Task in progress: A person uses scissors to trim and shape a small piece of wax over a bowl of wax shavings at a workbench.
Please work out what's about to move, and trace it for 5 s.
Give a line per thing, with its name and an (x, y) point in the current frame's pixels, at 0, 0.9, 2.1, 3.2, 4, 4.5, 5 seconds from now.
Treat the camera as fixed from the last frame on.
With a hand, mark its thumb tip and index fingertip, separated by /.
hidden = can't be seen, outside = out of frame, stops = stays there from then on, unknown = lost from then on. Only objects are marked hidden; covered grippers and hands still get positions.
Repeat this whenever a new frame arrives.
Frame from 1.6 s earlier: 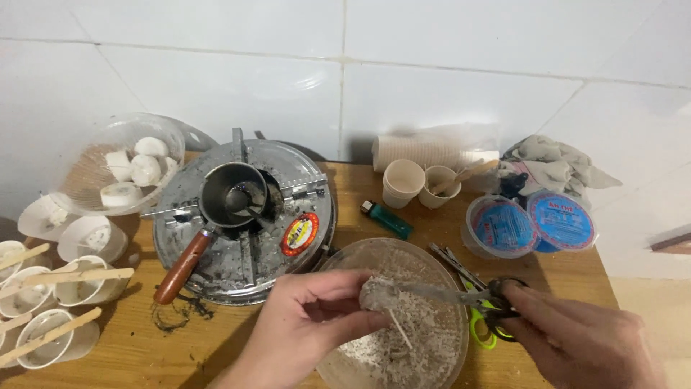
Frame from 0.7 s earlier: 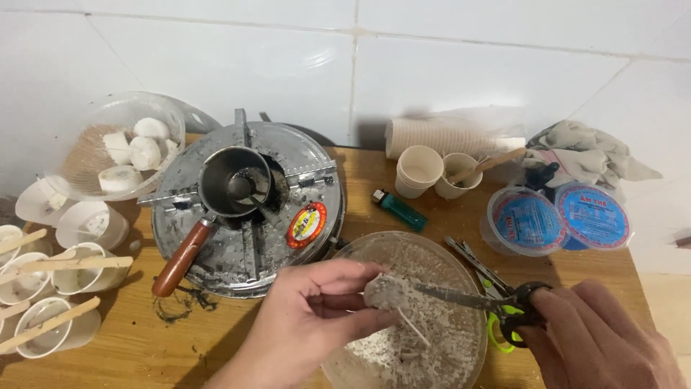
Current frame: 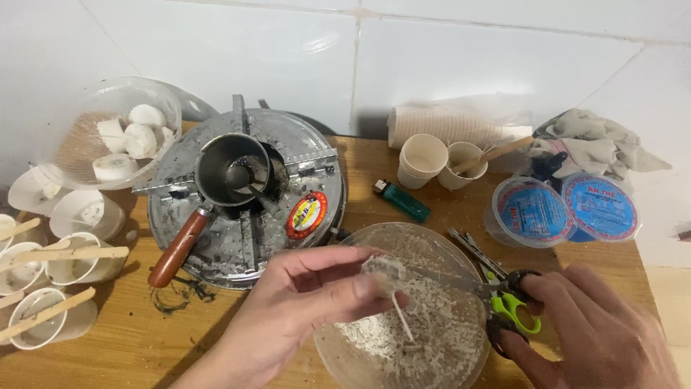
black-handled scissors: (484, 291) (451, 333) (455, 349) (471, 319) (450, 331) (457, 336) (450, 350)
small grayish wax piece with wick: (383, 274) (394, 295) (401, 320) (389, 294) (373, 271) (391, 305) (408, 333)
left hand: (370, 286)/(381, 254) (389, 322)/(399, 272) (413, 342)/(400, 333) (384, 313)/(392, 268) (380, 297)/(388, 248) (404, 336)/(404, 289) (417, 356)/(406, 341)
right hand: (505, 328)/(526, 284) (467, 374)/(487, 327) (474, 387)/(509, 358) (511, 332)/(527, 297) (500, 352)/(502, 298) (466, 385)/(505, 311) outside/(516, 369)

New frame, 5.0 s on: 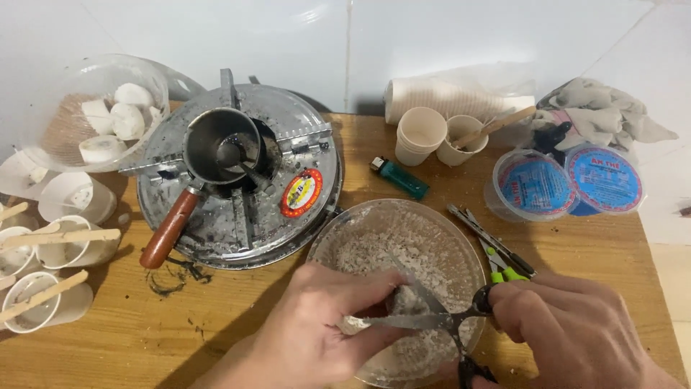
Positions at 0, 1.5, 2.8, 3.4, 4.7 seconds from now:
black-handled scissors: (449, 321) (444, 324) (438, 328) (432, 328) (435, 333)
small grayish wax piece with wick: (406, 303) (393, 283) (403, 297) (395, 287) (396, 295)
left hand: (415, 325)/(404, 310) (398, 298)/(387, 272) (410, 305)/(387, 337) (407, 299)/(389, 282) (409, 310)/(383, 293)
right hand: (465, 369)/(516, 337) (441, 373)/(513, 368) (440, 382)/(501, 368) (434, 372)/(481, 367) (436, 377)/(493, 377)

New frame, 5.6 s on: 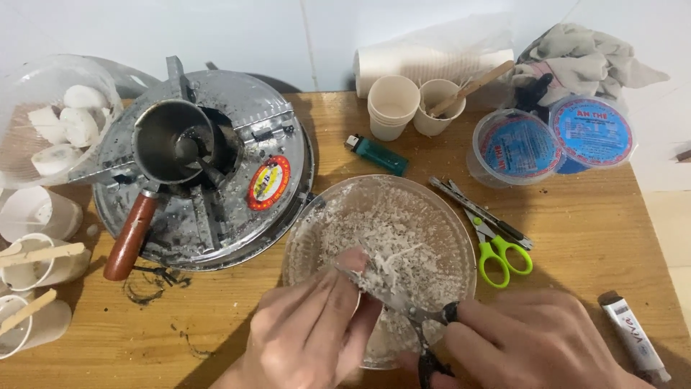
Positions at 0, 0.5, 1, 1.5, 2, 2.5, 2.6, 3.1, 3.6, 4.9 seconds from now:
black-handled scissors: (416, 314) (414, 306) (415, 312) (419, 306) (423, 304) (431, 308) (427, 306) (421, 313) (422, 309) (434, 307)
small grayish wax piece with wick: (368, 280) (362, 266) (371, 281) (370, 270) (372, 271) (372, 271) (372, 273) (367, 275) (366, 271) (372, 273)
left hand: (382, 293)/(355, 276) (368, 277)/(344, 252) (385, 295)/(366, 280) (374, 287)/(356, 271) (382, 288)/(346, 295) (384, 292)/(366, 244) (383, 289)/(368, 247) (372, 287)/(350, 279) (377, 285)/(346, 286) (383, 285)/(354, 260)
right hand: (420, 356)/(476, 356) (422, 341)/(466, 349) (421, 358)/(481, 351) (431, 340)/(472, 346) (434, 333)/(485, 343) (421, 361)/(501, 345) (420, 359)/(494, 341) (428, 354)/(478, 350) (446, 335)/(471, 343) (430, 318)/(501, 345)

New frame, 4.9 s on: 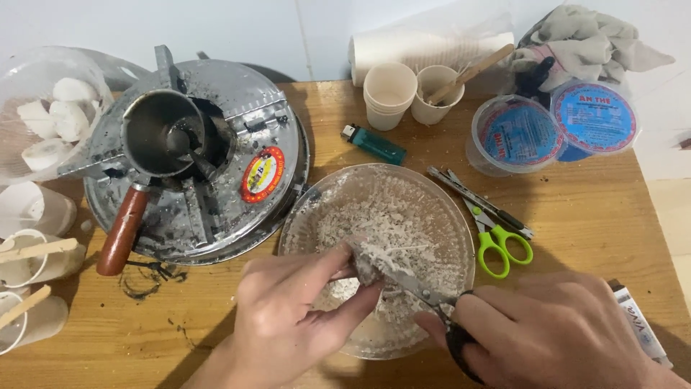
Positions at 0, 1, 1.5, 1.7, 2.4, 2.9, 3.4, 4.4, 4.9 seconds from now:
black-handled scissors: (432, 298) (444, 280) (455, 278) (457, 281) (435, 297) (438, 295) (435, 293) (434, 288) (451, 278)
small grayish wax piece with wick: (368, 265) (342, 247) (341, 253) (337, 252) (361, 258) (359, 255) stops
left hand: (379, 277)/(349, 252) (360, 253)/(336, 225) (357, 260)/(333, 231) (355, 254)/(328, 230) (367, 272)/(348, 234) (365, 274)/(347, 233) (365, 274)/(347, 233) (362, 270)/(347, 226) (377, 271)/(366, 215)
right hand: (428, 309)/(500, 336) (427, 308)/(505, 319) (437, 301)/(519, 317) (438, 302)/(519, 316) (425, 314)/(497, 324) (426, 317)/(496, 321) (426, 317)/(499, 324) (423, 309)/(495, 318) (431, 316)/(521, 319)

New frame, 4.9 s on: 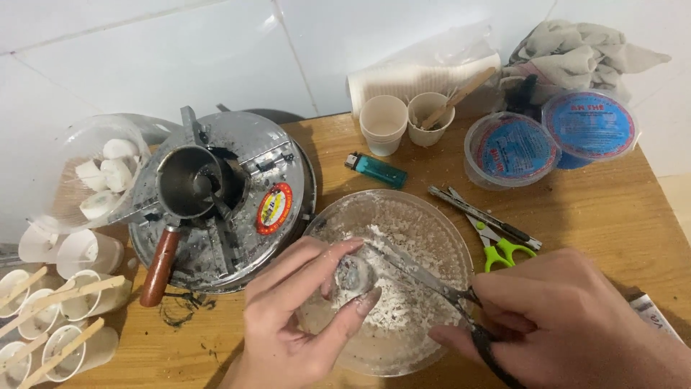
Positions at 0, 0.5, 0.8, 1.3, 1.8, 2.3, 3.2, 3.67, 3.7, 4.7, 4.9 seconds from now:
black-handled scissors: (450, 294) (450, 296) (451, 293) (451, 274) (452, 271) (452, 283) (454, 285) (448, 290) (448, 289) (452, 302) (455, 295)
small grayish wax piece with wick: (354, 274) (367, 269) (360, 280) (345, 265) (350, 268) (350, 266) (372, 275) (375, 267) (376, 266) (377, 284) (372, 280)
left hand: (373, 291)/(359, 240) (369, 288)/(360, 236) (363, 268)/(357, 254) (353, 288)/(343, 250) (347, 287)/(342, 263) (357, 291)/(349, 245) (370, 303)/(359, 256) (376, 281)/(362, 258) (375, 279)/(363, 260) (376, 319)/(359, 266) (372, 314)/(357, 261)
right hand: (434, 331)/(520, 331) (436, 337)/(522, 330) (437, 335)/(522, 329) (440, 319)/(521, 312) (444, 316)/(522, 305) (439, 328)/(517, 312) (437, 325)/(521, 318) (445, 309)/(508, 314) (448, 306)/(510, 315) (432, 338)/(517, 324) (431, 330)/(516, 318)

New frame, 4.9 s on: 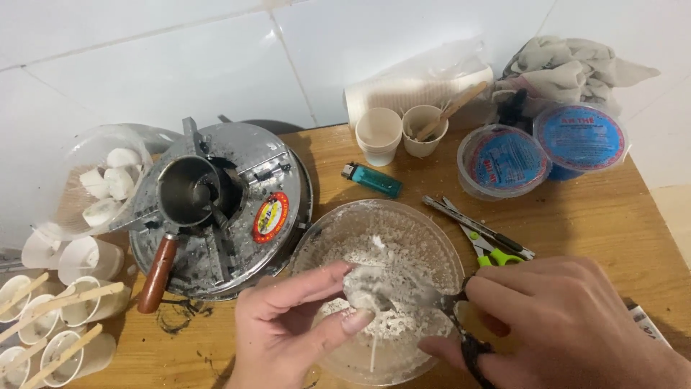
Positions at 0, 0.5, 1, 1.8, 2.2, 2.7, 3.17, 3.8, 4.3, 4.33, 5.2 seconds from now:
black-handled scissors: (446, 304) (448, 297) (435, 310) (439, 325) (432, 322) (436, 330) (432, 324) (439, 324) (441, 305) (445, 304) (451, 279)
small grayish wax piece with wick: (364, 287) (360, 275) (379, 290) (376, 298) (369, 295) (383, 312) (376, 305) (366, 284) (354, 279) (353, 277) (357, 269)
left hand: (363, 322)/(349, 269) (364, 304)/(339, 247) (383, 311)/(368, 272) (386, 316)/(359, 295) (381, 310)/(356, 282) (392, 322)/(356, 343) (384, 318)/(359, 311) (372, 301)/(352, 278) (358, 297)/(343, 272) (355, 296)/(340, 269) (369, 284)/(340, 344)
right hand: (422, 338)/(505, 327) (428, 335)/(509, 324) (414, 354)/(491, 336) (424, 357)/(498, 347) (417, 361)/(490, 347) (413, 380)/(493, 346) (419, 365)/(488, 351) (426, 343)/(485, 344) (432, 335)/(500, 336) (436, 333)/(507, 337) (509, 276)/(530, 330)

